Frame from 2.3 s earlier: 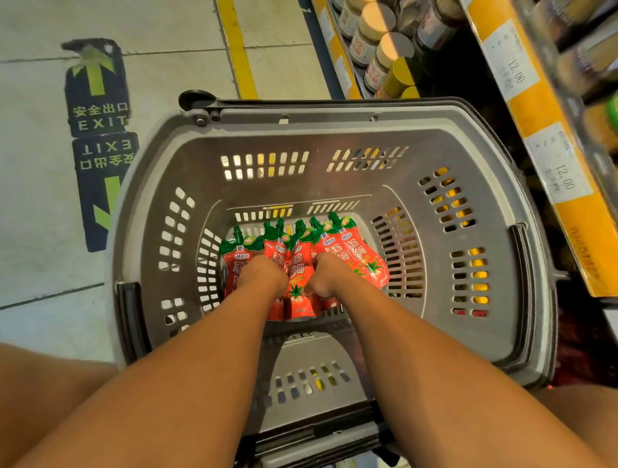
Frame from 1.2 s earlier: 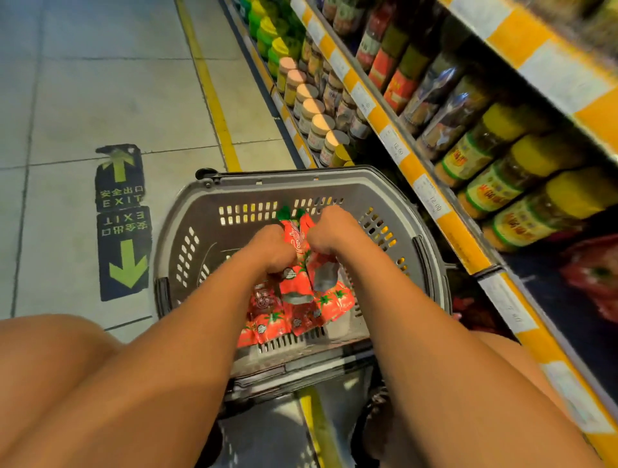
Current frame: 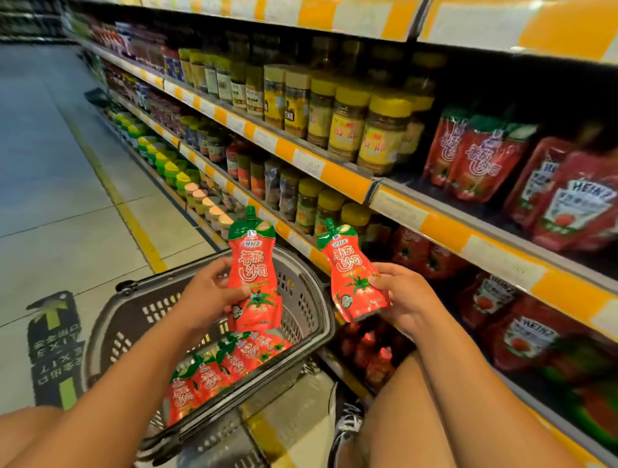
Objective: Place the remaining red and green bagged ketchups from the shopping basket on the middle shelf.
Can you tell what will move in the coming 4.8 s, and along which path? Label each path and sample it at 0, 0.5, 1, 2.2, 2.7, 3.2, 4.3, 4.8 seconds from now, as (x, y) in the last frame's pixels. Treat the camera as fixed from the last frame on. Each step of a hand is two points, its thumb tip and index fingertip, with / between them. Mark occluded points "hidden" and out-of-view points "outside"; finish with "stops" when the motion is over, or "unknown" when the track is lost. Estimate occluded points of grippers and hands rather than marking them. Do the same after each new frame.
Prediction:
red and green ketchup pouch: (254, 275) (341, 282) (382, 269) (397, 250) (400, 250) (402, 250) (404, 243) (407, 239)
red and green ketchup pouch: (351, 272) (408, 284) (438, 280) (439, 272) (436, 270) (434, 269) (434, 261) (434, 256)
left hand: (251, 293)/(247, 269) (330, 295)/(331, 276) (370, 281)/(373, 263) (392, 255)/(380, 240) unknown
right hand: (368, 284)/(365, 270) (416, 295)/(415, 282) (432, 298)/(433, 290) (437, 290)/(442, 290) unknown

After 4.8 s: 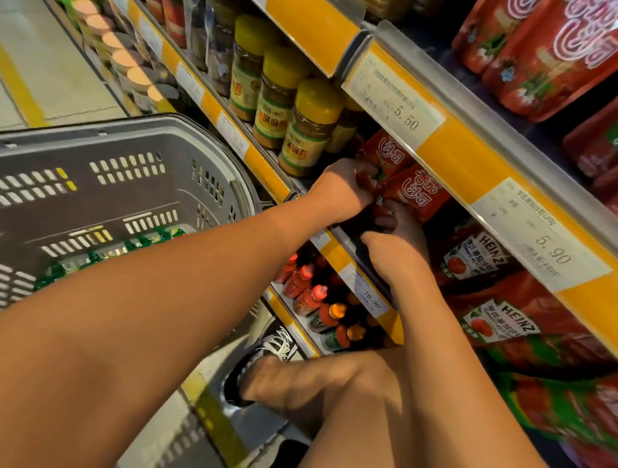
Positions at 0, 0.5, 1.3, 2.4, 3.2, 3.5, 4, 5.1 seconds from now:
red and green ketchup pouch: hidden hidden (85, 292) (85, 292) (113, 283) (116, 282) (113, 283) (96, 278)
left hand: (370, 192)/(371, 173) (350, 201)/(362, 183) (47, 206)/(48, 204) (98, 263)/(89, 269) (123, 290)/(116, 303) (121, 291)/(112, 295) (115, 295)/(107, 301) (104, 284)/(91, 287)
right hand: (366, 234)/(384, 201) (356, 222)/(366, 212) (161, 242)/(172, 204) (159, 265)/(169, 255) (167, 273)/(181, 249) (161, 274)/(181, 254) (160, 283)/(178, 265) (161, 278)/(171, 267)

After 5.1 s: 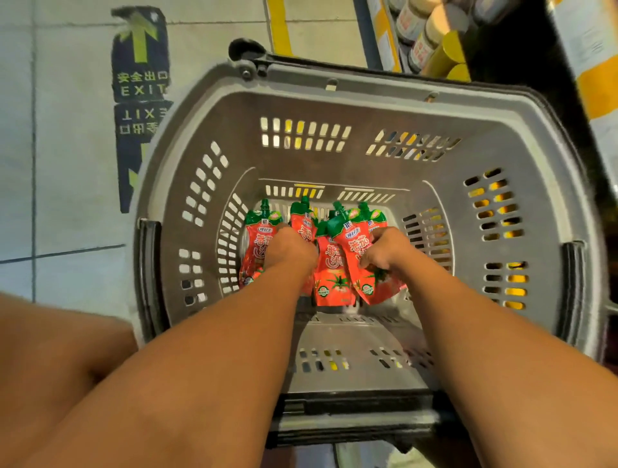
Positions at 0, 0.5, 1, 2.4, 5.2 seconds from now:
red and green ketchup pouch: (303, 239) (317, 230) (391, 253) outside outside
red and green ketchup pouch: (360, 257) (394, 259) (473, 259) outside outside
left hand: (306, 246)/(291, 242) (310, 231)/(302, 219) (380, 248)/(372, 222) outside outside
right hand: (361, 268)/(371, 257) (395, 279)/(395, 255) (461, 298)/(475, 264) outside outside

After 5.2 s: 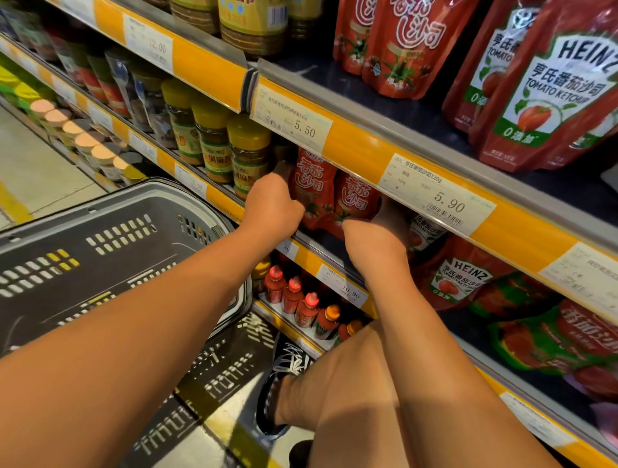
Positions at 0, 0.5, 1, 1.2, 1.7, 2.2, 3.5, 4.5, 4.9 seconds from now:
red and green ketchup pouch: hidden hidden hidden hidden (96, 380) (96, 380) (88, 368) (115, 343) (94, 320)
red and green ketchup pouch: hidden hidden hidden hidden (184, 308) (184, 308) (188, 304) (181, 307) (160, 299)

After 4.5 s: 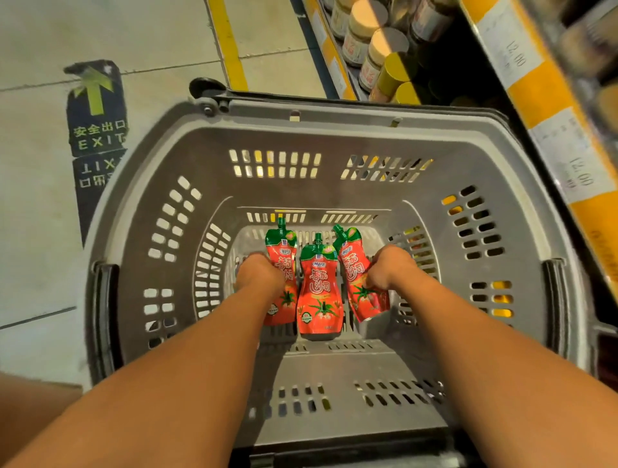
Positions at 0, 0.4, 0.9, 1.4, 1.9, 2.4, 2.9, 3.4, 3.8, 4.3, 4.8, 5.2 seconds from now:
red and green ketchup pouch: (281, 273) (295, 260) (347, 244) outside outside outside outside outside outside outside outside outside
red and green ketchup pouch: (359, 275) (366, 273) (490, 284) outside outside outside outside outside outside outside outside outside
left hand: (274, 276)/(272, 273) (286, 263)/(286, 258) (329, 244)/(327, 223) outside outside outside outside outside outside outside outside outside
right hand: (363, 284)/(374, 277) (381, 287)/(391, 280) (504, 323)/(516, 315) outside outside outside outside outside outside outside outside outside

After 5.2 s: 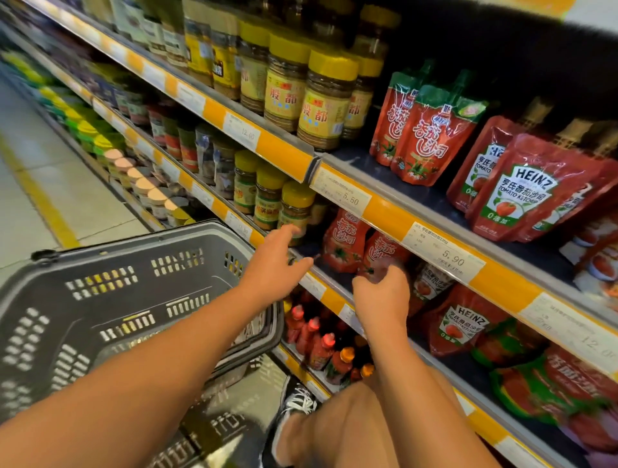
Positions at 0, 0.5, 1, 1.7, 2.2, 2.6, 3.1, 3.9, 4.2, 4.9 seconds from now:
red and green ketchup pouch: (172, 360) (172, 360) (172, 360) (172, 360) (175, 364) (163, 367) (150, 345) (221, 268) (296, 276) (368, 276)
left hand: (312, 255)/(300, 229) (100, 287)/(76, 264) (45, 323)/outside (40, 321)/outside (43, 317)/outside (41, 316)/outside (40, 316)/outside (104, 286)/(73, 259) (223, 293)/(219, 255) (316, 303)/(324, 265)
right hand: (360, 278)/(367, 270) (218, 294)/(219, 279) (150, 326)/(147, 310) (179, 350)/(183, 347) (181, 357)/(192, 340) (170, 366)/(173, 354) (159, 345)/(164, 338) (232, 273)/(235, 262) (304, 281)/(305, 268) (374, 266)/(383, 264)

